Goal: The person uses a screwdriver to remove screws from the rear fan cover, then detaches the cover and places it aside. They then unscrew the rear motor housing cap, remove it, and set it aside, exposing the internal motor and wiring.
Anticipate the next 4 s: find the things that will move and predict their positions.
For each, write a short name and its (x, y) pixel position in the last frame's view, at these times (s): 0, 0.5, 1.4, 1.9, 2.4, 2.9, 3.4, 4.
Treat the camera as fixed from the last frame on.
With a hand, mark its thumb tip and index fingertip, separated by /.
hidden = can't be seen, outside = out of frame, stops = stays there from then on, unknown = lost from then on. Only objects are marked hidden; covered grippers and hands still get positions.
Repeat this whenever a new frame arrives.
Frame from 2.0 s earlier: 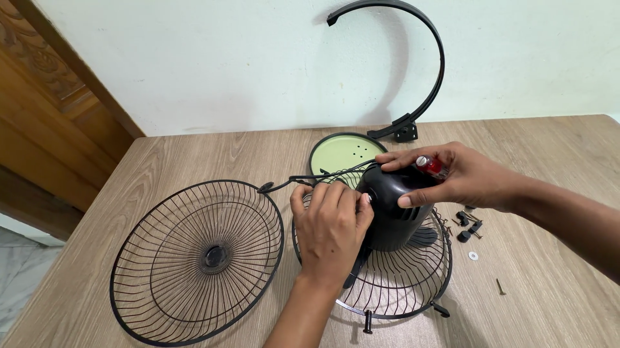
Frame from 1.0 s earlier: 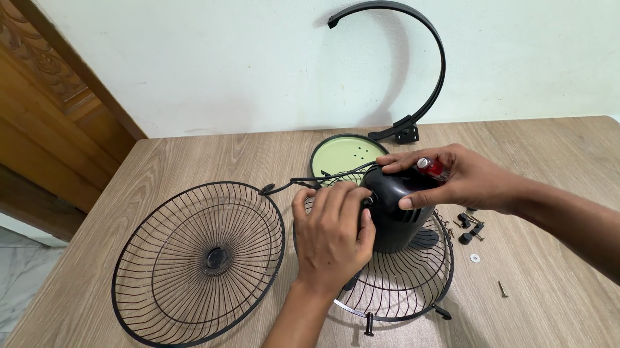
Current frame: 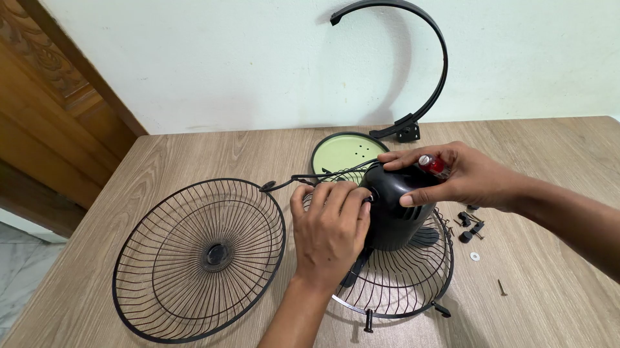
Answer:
red-handled screwdriver: (434, 165) (433, 165) (432, 166) (431, 166) (432, 165) (430, 165) (432, 165) (414, 156)
small metal nut: (370, 198) (369, 197) (369, 198) hidden hidden hidden hidden (372, 174)
left hand: (367, 203)/(363, 193) (367, 204)/(355, 200) (360, 207)/(363, 195) (369, 200)/(357, 203) (366, 203)/(366, 193) (369, 195)/(357, 197) (324, 183)/(334, 196) (367, 170)/(360, 168)
right hand: (402, 204)/(384, 174) (402, 204)/(383, 174) (401, 205)/(384, 176) (400, 205)/(383, 175) (401, 205)/(383, 174) (400, 204)/(382, 174) (403, 204)/(385, 175) (377, 184)/(377, 175)

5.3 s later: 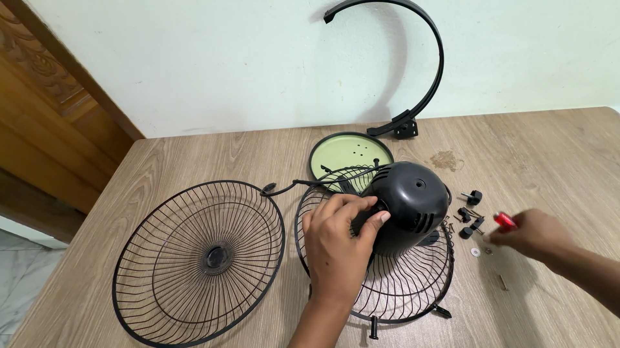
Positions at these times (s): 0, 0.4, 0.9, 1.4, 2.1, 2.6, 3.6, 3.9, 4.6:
red-handled screwdriver: (505, 222) (464, 153) (473, 193) (473, 193) (470, 211) (491, 200) (440, 141) (415, 114) (379, 118)
black motor housing cap: (405, 205) (406, 203) (406, 202) (406, 201) (405, 202) (420, 190) (339, 130) (333, 121) (302, 124)
left hand: (384, 213)/(371, 204) (379, 213)/(371, 207) (375, 206)/(363, 202) (381, 211)/(370, 206) (410, 259)/(364, 174) (430, 248)/(379, 164) (307, 121)/(302, 145) (291, 107)/(317, 129) (268, 108)/(281, 130)
right hand: (486, 239)/(500, 240) (433, 157)/(438, 173) (437, 167)/(443, 197) (435, 166)/(442, 197) (438, 221)/(441, 215) (452, 223)/(454, 204) (395, 147)/(386, 122) (372, 119)/(371, 105) (355, 149)/(375, 147)

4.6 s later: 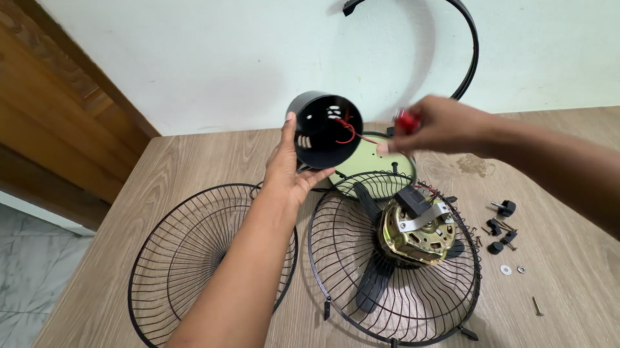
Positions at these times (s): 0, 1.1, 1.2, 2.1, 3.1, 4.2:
red-handled screwdriver: (409, 123) (437, 145) (433, 149) (434, 168) (515, 150) (514, 158)
black motor housing cap: (325, 129) (292, 167) (293, 170) (311, 153) (317, 151) (317, 151)
fan motor with wire grille and blades: (407, 247) (407, 247) (407, 247) (407, 247) (427, 249) (438, 248)
black capacitor with wires: (413, 201) (390, 161) (386, 161) (378, 193) hidden hidden
left hand: (290, 113)/(303, 134) (269, 148)/(275, 170) (269, 148)/(276, 174) (313, 182)/(286, 176) (469, 224)/(441, 189) (464, 216)/(444, 201)
right hand: (382, 156)/(404, 153) (387, 146)/(398, 156) (382, 147)/(395, 157) (398, 160)/(403, 162) (511, 144)/(542, 110) (508, 160)/(536, 124)

